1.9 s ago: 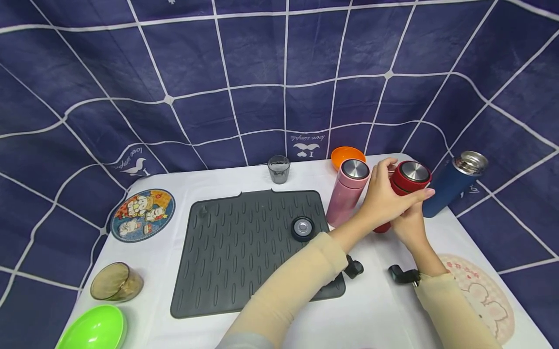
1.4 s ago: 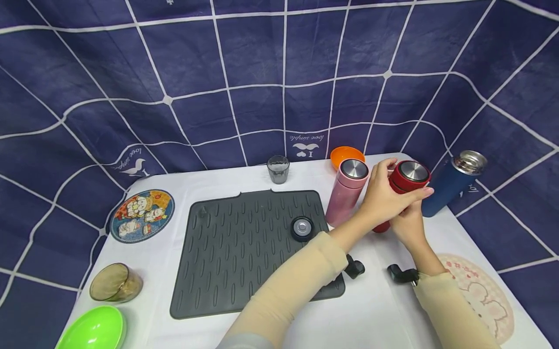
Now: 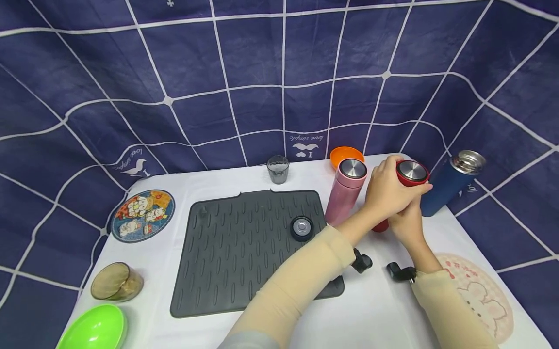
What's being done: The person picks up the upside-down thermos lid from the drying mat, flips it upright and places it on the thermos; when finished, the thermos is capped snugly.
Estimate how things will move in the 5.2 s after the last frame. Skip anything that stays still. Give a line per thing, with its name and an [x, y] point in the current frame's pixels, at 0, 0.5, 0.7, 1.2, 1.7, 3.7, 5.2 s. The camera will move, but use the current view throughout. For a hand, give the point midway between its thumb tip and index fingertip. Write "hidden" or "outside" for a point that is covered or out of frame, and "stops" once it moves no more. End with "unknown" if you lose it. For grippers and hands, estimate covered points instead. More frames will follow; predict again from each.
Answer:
left hand: [420, 172] [419, 170] [418, 171] [419, 172] [419, 176] [423, 174] [418, 221]
right hand: [395, 193] [393, 195] [396, 193] [392, 193] [388, 195] [392, 200] [421, 207]

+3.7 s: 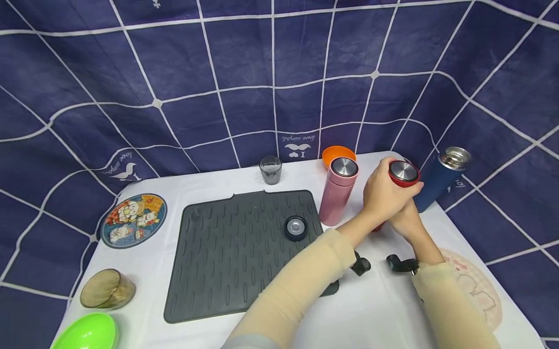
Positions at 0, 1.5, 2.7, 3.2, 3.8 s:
blue thermos body: [438, 178] [438, 178] [436, 182] [440, 191] [441, 193]
left hand: [412, 171] [407, 216] [293, 228] [294, 230] [302, 228]
right hand: [383, 198] [412, 204] [438, 175] [439, 185] [439, 187]

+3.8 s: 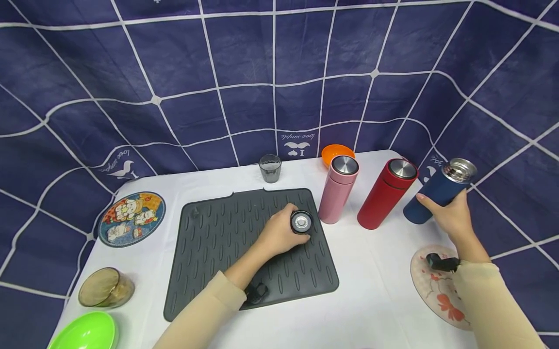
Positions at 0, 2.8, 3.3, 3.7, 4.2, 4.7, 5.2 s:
dark blue thermos lid: [300, 222] [466, 165] stops
left hand: [302, 226] [474, 165] [478, 168] [469, 167] [462, 167] [468, 167] [462, 165]
right hand: [437, 185] [434, 200] [436, 198] unknown

